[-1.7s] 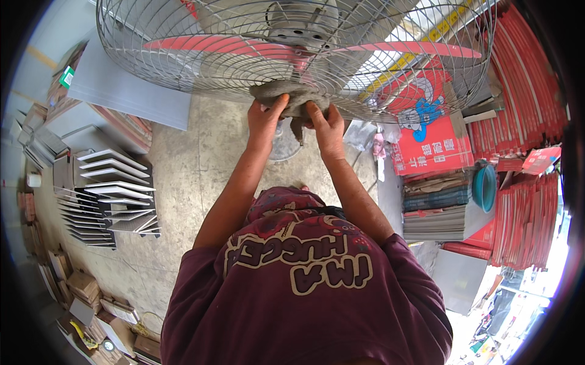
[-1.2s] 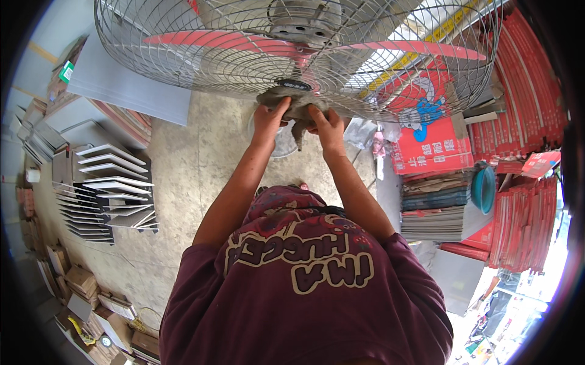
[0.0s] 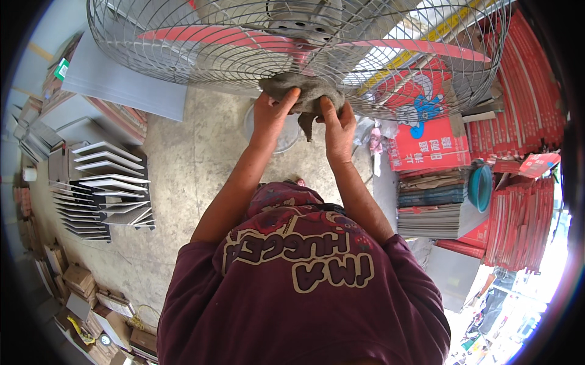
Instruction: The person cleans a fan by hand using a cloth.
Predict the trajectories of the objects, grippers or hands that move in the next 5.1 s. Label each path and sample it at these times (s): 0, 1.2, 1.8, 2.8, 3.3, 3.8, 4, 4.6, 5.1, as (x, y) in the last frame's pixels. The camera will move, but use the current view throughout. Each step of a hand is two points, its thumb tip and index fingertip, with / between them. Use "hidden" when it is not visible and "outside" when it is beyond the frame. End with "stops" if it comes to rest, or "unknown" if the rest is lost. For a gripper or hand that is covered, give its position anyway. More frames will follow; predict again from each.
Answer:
gray cleaning cloth: (303, 92) (275, 95) (299, 100) (287, 102) (302, 102) (302, 83) (265, 85) (289, 102) (347, 92)
left hand: (293, 91)/(289, 84) (262, 91)/(259, 88) (294, 97)/(286, 93) (278, 97)/(274, 97) (299, 99)/(293, 95) (289, 85)/(283, 73) (243, 88)/(244, 81) (275, 102)/(275, 101) (343, 94)/(334, 86)
right hand: (325, 98)/(323, 99) (292, 100)/(297, 105) (318, 104)/(319, 106) (305, 104)/(308, 110) (324, 104)/(323, 106) (331, 91)/(333, 87) (284, 88)/(291, 87) (302, 112)/(310, 112) (376, 104)/(370, 101)

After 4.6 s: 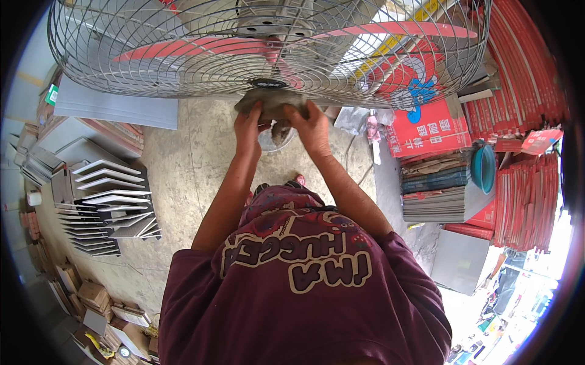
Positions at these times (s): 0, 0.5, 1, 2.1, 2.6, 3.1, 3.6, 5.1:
gray cleaning cloth: (272, 102) (325, 86) (223, 82) (326, 88) (219, 90) (281, 101) (278, 95) (253, 100)
left hand: (258, 104)/(259, 102) (320, 90)/(311, 82) (199, 91)/(198, 82) (314, 91)/(312, 84) (202, 98)/(205, 90) (269, 101)/(269, 104) (257, 102)/(256, 89) (237, 99)/(239, 99)
right hand: (285, 111)/(294, 109) (358, 96)/(352, 93) (240, 89)/(248, 81) (360, 96)/(358, 92) (234, 99)/(244, 88) (301, 102)/(303, 106) (304, 103)/(311, 95) (269, 100)/(272, 105)

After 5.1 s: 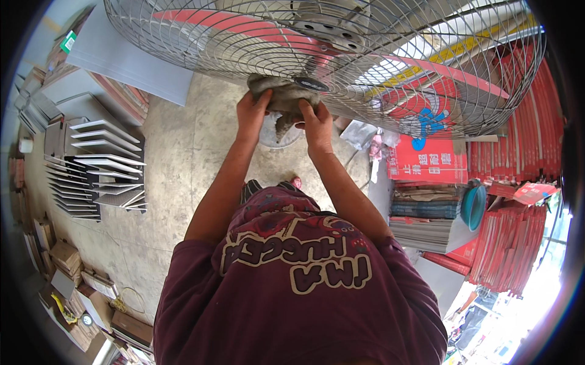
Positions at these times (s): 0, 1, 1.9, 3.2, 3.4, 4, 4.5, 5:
gray cleaning cloth: (284, 96) (359, 98) (278, 88) (307, 164) (302, 163) (281, 161) (266, 167) (277, 162)
left hand: (268, 90)/(269, 91) (348, 100)/(343, 93) (257, 82)/(261, 79) (293, 169)/(293, 163) (290, 169)/(289, 162) (266, 163)/(268, 160) (260, 169)/(261, 161) (282, 180)/(275, 161)
right hand: (302, 100)/(303, 105) (388, 111)/(387, 106) (302, 98)/(303, 93) (332, 158)/(322, 161) (328, 159)/(319, 161) (307, 168)/(310, 154) (287, 188)/(291, 166) (304, 174)/(302, 169)

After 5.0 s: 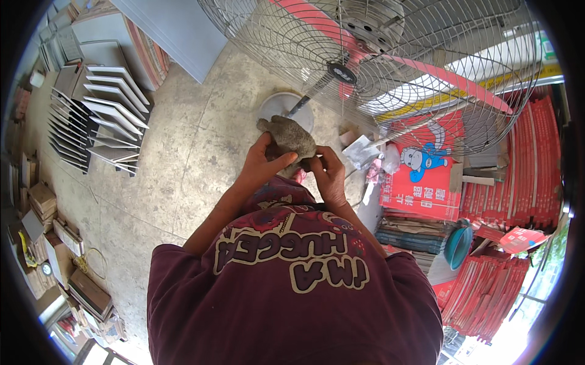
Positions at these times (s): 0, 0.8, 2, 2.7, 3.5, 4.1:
gray cleaning cloth: (290, 139) (300, 142) (272, 137) (271, 145) (265, 144) (256, 135)
left hand: (292, 153)/(289, 136) (272, 123)/(265, 132) (262, 123)/(268, 123) (262, 126)/(270, 129) (264, 138)/(267, 130) (255, 132)/(255, 123)
right hand: (312, 158)/(311, 153) (327, 144)/(324, 147) (298, 145)/(299, 130) (288, 141)/(292, 134) (278, 148)/(280, 137) (271, 151)/(275, 138)

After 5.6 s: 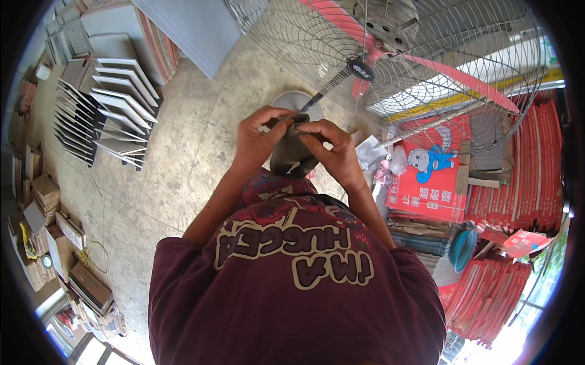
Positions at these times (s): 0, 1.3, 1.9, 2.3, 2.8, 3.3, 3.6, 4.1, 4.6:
gray cleaning cloth: (292, 149) (279, 127) (299, 135) (292, 130) (293, 131) (291, 127) (291, 123) (287, 129) (299, 131)
left hand: (285, 122)/(290, 113) (261, 104)/(262, 97) (274, 111)/(276, 108) (278, 111)/(278, 106) (285, 115)/(286, 109) (286, 117)/(287, 107) (292, 120)/(291, 109) (283, 115)/(283, 106) (290, 127)/(294, 117)
right hand: (305, 140)/(302, 129) (304, 139)/(306, 128) (324, 124)/(323, 119) (305, 122)/(306, 116) (297, 122)/(302, 111) (296, 131)/(302, 105) (297, 135)/(302, 105) (305, 132)/(312, 113) (316, 125)/(318, 114)

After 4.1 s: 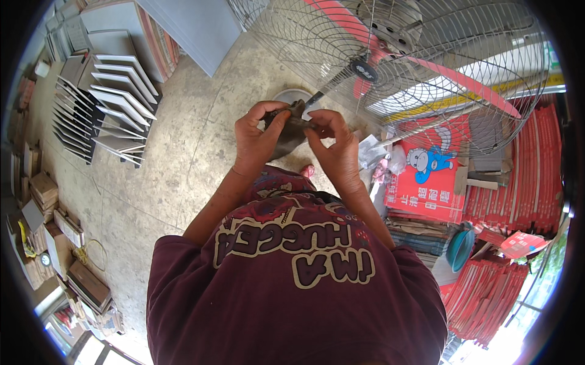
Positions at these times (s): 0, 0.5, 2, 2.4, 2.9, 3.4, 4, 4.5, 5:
gray cleaning cloth: (290, 130) (301, 131) (290, 129) (294, 141) (297, 128) (296, 136) (300, 132) (293, 137) (298, 138)
left hand: (285, 115)/(285, 106) (292, 128)/(297, 118) (290, 119)/(289, 110) (291, 124)/(297, 115) (299, 136)/(302, 105) (299, 134)/(299, 106) (294, 129)/(290, 125) (285, 127)/(284, 126) (292, 135)/(289, 129)
right hand: (308, 133)/(315, 114) (318, 126)/(322, 115) (305, 136)/(309, 124) (307, 136)/(313, 118) (313, 135)/(321, 110) (310, 138)/(316, 117) (314, 136)/(318, 122) stops

